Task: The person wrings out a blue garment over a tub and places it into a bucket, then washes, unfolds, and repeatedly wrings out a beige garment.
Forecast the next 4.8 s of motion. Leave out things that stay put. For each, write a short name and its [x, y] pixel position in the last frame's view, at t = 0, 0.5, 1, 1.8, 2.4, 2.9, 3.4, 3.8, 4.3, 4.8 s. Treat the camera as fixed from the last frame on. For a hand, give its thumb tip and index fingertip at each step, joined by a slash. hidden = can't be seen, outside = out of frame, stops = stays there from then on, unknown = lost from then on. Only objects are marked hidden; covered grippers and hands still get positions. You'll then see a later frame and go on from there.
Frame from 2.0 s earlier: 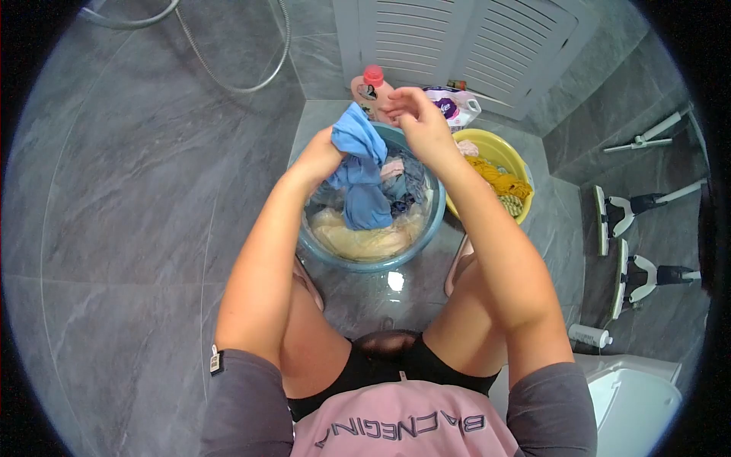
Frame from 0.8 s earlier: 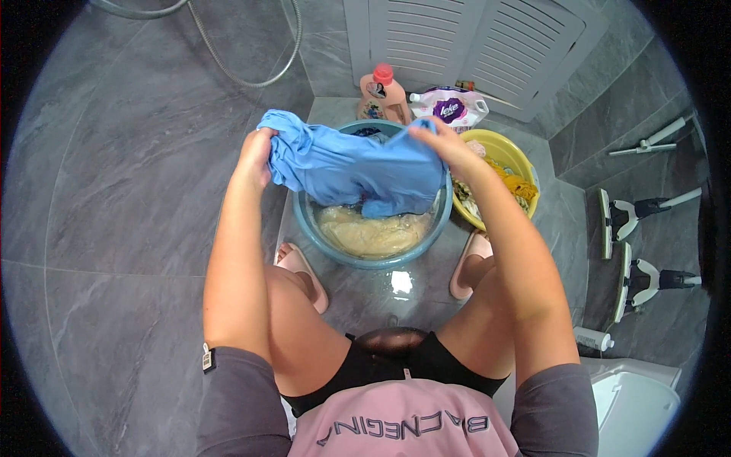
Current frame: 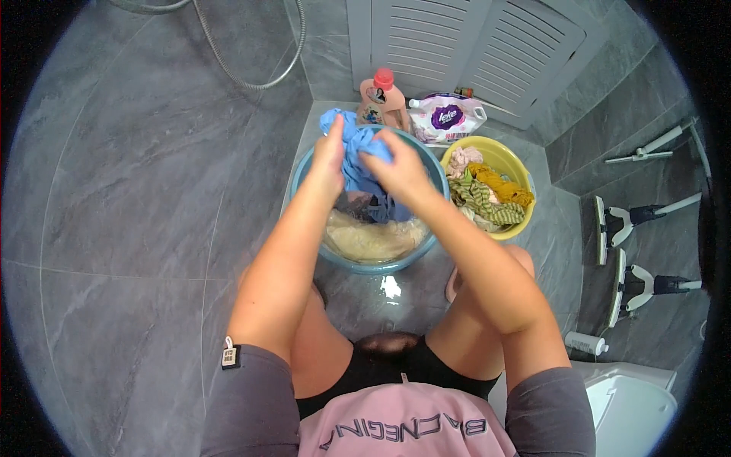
light blue garment: [361, 160] [343, 152] [385, 196] [387, 147] [391, 160] [361, 174] [370, 170] [380, 173] [389, 143] [413, 173]
left hand: [344, 115]/[364, 128] [329, 121]/[342, 143] [359, 142]/[384, 144] [391, 185]/[382, 139] [368, 123]/[383, 125] [353, 130]/[360, 135] [369, 135]/[374, 146] [368, 123]/[376, 128] [352, 98]/[384, 94] [408, 206]/[426, 151]
right hand: [367, 156]/[371, 147] [326, 181]/[330, 183] [378, 126]/[379, 138] [399, 120]/[390, 111] [413, 122]/[415, 128] [360, 160]/[365, 152] [363, 172]/[365, 167] [392, 155]/[390, 157] [407, 134]/[367, 132] [403, 133]/[373, 130]

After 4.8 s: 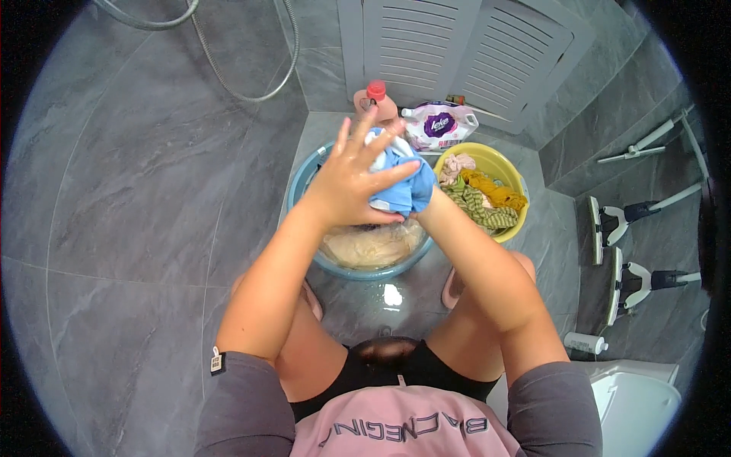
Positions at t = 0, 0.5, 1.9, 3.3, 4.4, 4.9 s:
light blue garment: [402, 181] [376, 153] [372, 195] [368, 207] [370, 229] [368, 231]
left hand: [398, 212]/[412, 158] [350, 145]/[354, 145] [365, 133]/[362, 133] [312, 209]/[323, 193] [345, 234]/[345, 222] [352, 229]/[349, 231]
right hand: [393, 143]/[364, 141] [389, 145]/[391, 136] [374, 196]/[379, 179] [419, 178]/[424, 162] [388, 229]/[384, 206] [383, 233]/[382, 227]

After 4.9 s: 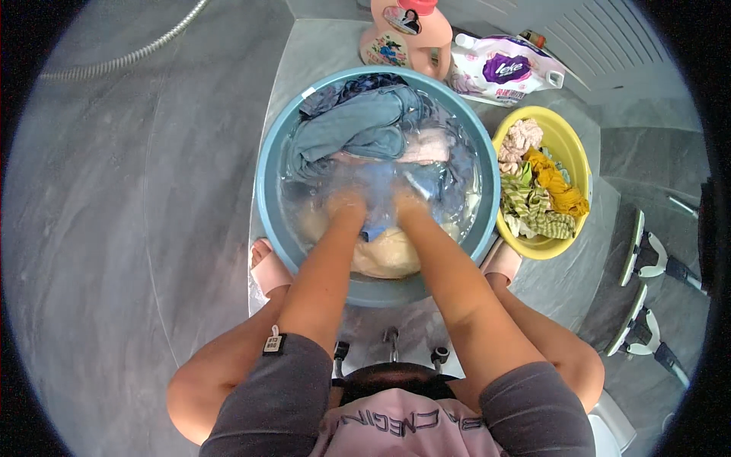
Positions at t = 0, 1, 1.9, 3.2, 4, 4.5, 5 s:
light blue garment: [379, 197] [479, 304] [388, 189] [441, 335] [503, 194] [492, 284] [441, 392]
left hand: [357, 195]/[353, 196] [588, 293]/[560, 23] [363, 209]/[360, 202] [456, 280]/[420, 229] [406, 228]/[397, 168] [522, 346]/[593, 268] [506, 441]/[594, 289]

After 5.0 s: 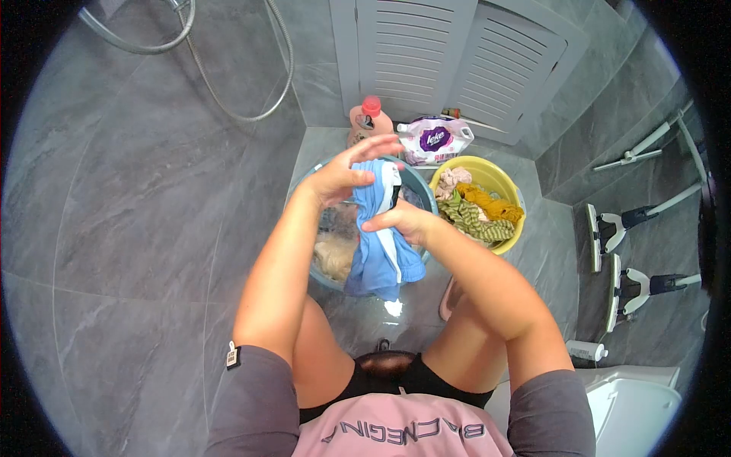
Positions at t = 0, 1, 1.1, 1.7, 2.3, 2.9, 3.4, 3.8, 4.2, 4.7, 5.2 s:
light blue garment: [382, 234] [380, 251] [375, 235] [394, 187] [382, 167] [381, 158] [397, 169] [379, 173] [378, 208] [383, 217] [366, 219]
left hand: [380, 176]/[402, 150] [397, 163]/[383, 165] [398, 173]/[383, 145] [410, 215]/[410, 191] [392, 198]/[384, 181] [392, 182]/[392, 165] [394, 187]/[388, 177] [386, 183]/[370, 152] [391, 214]/[404, 219] [389, 239]/[376, 185] [371, 207]/[367, 200]
right hand: [366, 229]/[352, 204] [355, 201]/[360, 190] [350, 191]/[354, 174] [379, 156]/[382, 157] [362, 183]/[377, 154] [356, 216]/[351, 208] [352, 225]/[356, 224] [355, 220]/[357, 199] [406, 211]/[401, 195] [413, 227]/[412, 207] [408, 217]/[409, 177]

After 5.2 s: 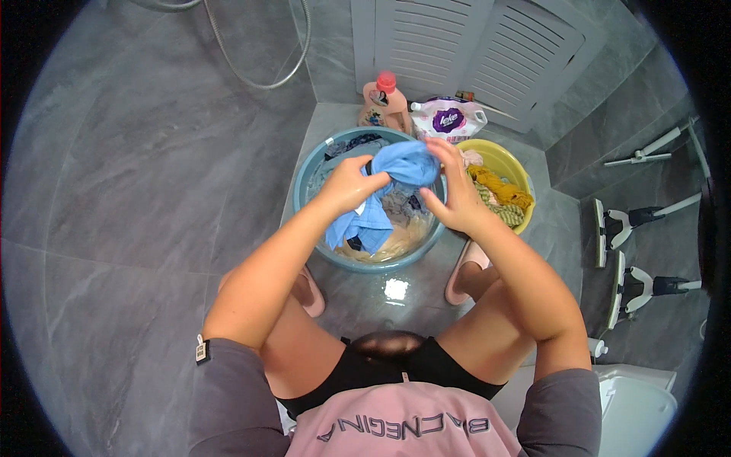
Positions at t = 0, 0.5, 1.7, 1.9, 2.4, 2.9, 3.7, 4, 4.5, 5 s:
light blue garment: [383, 189] [392, 250] [380, 188] [374, 179] [374, 175] [398, 160] [366, 113] [377, 110] [372, 115] [402, 134]
left hand: [388, 177]/[383, 170] [409, 229]/[422, 262] [367, 198]/[366, 177] [359, 170]/[362, 165] [371, 152]/[370, 149] [402, 134]/[397, 121] [368, 132]/[342, 119] [386, 122]/[372, 105] [386, 123]/[372, 107] [406, 140]/[412, 119]
right hand: [426, 189]/[431, 147] [423, 217]/[414, 231] [410, 199]/[413, 189] [395, 201]/[399, 189] [375, 221]/[379, 214] [391, 201]/[394, 194] [391, 170]/[406, 143] [375, 163]/[397, 127] [378, 155]/[385, 137] [379, 183]/[372, 175]

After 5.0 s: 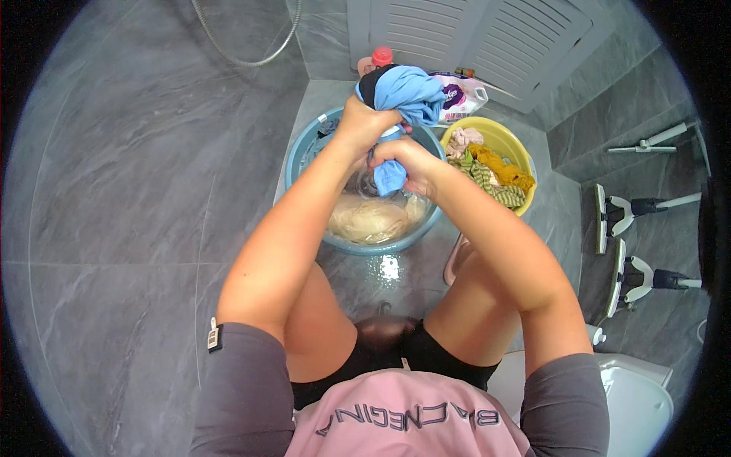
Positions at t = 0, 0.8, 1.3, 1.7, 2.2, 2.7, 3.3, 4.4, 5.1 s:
light blue garment: [397, 109] [378, 100] [373, 95] [374, 97] [385, 112] [501, 146] [497, 159] [490, 158] [490, 158]
beige garment: [372, 219] [372, 219] [372, 219] [372, 219] [372, 219] [372, 219] [372, 219] [360, 218] [358, 199]
left hand: [403, 115]/[408, 92] [384, 96]/[384, 88] [380, 103]/[382, 87] [376, 97]/[377, 83] [383, 97]/[360, 85] [466, 166]/[486, 152] [467, 193]/[479, 181] [350, 239]/[348, 223] [312, 171]/[312, 167]
right hand: [373, 162]/[365, 153] [360, 161]/[344, 143] [357, 170]/[353, 160] [355, 165]/[351, 139] [403, 130]/[407, 103] [515, 122]/[511, 124] [490, 192]/[496, 170] [371, 222]/[372, 217] [383, 155]/[384, 150]

